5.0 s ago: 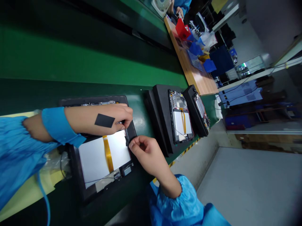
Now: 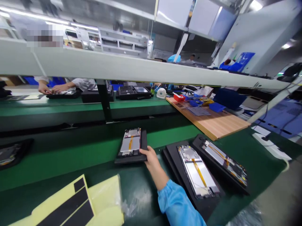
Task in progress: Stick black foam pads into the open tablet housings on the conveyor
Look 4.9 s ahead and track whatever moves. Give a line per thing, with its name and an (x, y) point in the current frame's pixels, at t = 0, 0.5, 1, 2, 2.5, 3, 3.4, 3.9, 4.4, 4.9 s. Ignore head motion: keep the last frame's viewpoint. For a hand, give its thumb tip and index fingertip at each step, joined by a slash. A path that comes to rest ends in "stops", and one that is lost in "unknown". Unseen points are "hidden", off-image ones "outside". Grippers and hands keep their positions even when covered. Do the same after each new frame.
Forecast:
open tablet on black foam tray: (131, 144) (134, 107) (132, 112) stops
open tablet on black foam tray: (196, 171) (196, 171) (196, 171) (194, 172) (190, 176) (188, 167) (180, 166) (178, 167) (179, 167) (179, 171)
right hand: (140, 142)/(139, 144) (128, 107)/(131, 106) (108, 162)/(108, 158) (198, 182)/(198, 172) (208, 188)/(206, 183) (197, 181)/(198, 182) (191, 178)/(193, 180) (197, 179)/(198, 181) (229, 175)/(212, 171) (225, 175)/(214, 173)

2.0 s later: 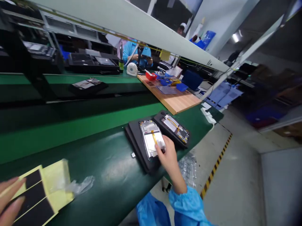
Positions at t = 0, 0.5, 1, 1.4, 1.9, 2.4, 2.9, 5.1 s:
open tablet on black foam tray: (151, 139) (149, 143) (145, 136) (139, 137) (137, 138) (139, 138) (140, 141) (138, 135)
open tablet on stacked black foam tray: (174, 129) (174, 129) (174, 129) (174, 129) (174, 129) (173, 130) (173, 129) (184, 122)
right hand: (153, 147)/(155, 139) (161, 149)/(161, 146) (153, 145)/(154, 147) (147, 145)/(150, 146) (151, 145)/(154, 146) (179, 137)/(169, 137) (177, 138)/(170, 138) (195, 131)/(192, 131)

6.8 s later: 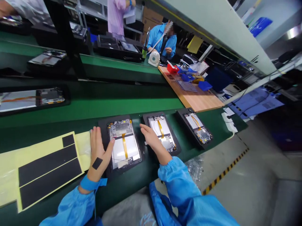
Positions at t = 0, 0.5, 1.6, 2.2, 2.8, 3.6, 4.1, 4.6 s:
open tablet on black foam tray: (123, 143) (116, 139) stops
left hand: (115, 140)/(102, 128) (121, 165)/(122, 147) (122, 163)/(129, 158) (130, 156)/(125, 158) (122, 157)/(125, 159) (119, 157)/(123, 158) (120, 152)/(124, 154) (124, 151)/(123, 152)

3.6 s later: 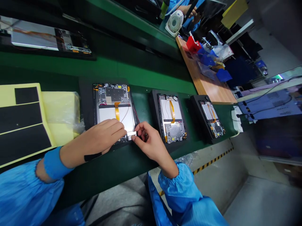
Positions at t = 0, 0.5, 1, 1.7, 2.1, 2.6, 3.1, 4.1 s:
left hand: (117, 136)/(122, 139) (119, 130)/(124, 133) (124, 130)/(122, 131) (129, 143)/(135, 137) (120, 141)/(132, 140) (115, 142)/(131, 143) (124, 135)/(136, 141) (134, 137)/(138, 138)
right hand: (133, 138)/(135, 134) (133, 142)/(126, 141) (141, 149)/(135, 135) (143, 133)/(141, 126) (135, 126)/(135, 123) (137, 120)/(136, 123) (131, 113)/(135, 114) (147, 123)/(143, 122)

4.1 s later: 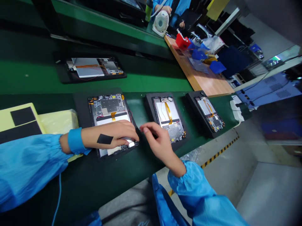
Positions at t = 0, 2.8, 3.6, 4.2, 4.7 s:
small black foam strip: hidden (107, 142) (136, 139) stops
right hand: (144, 129)/(140, 129) (112, 139)/(110, 147) (141, 144)/(136, 143) (143, 143)/(136, 140) (143, 143)/(136, 140)

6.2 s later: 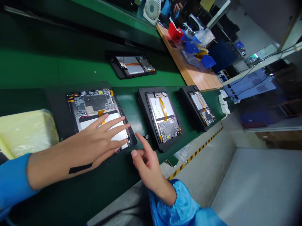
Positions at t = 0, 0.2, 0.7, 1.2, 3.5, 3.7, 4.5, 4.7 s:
left hand: (114, 145)/(125, 144) (113, 145)/(126, 143) (121, 134)/(131, 134) unknown
right hand: (132, 150)/(132, 134) (127, 157)/(127, 137) (129, 156)/(127, 139) (132, 140)/(128, 130) (91, 142)/(89, 151) (106, 143)/(107, 150) (123, 122)/(125, 124) (122, 121)/(125, 123)

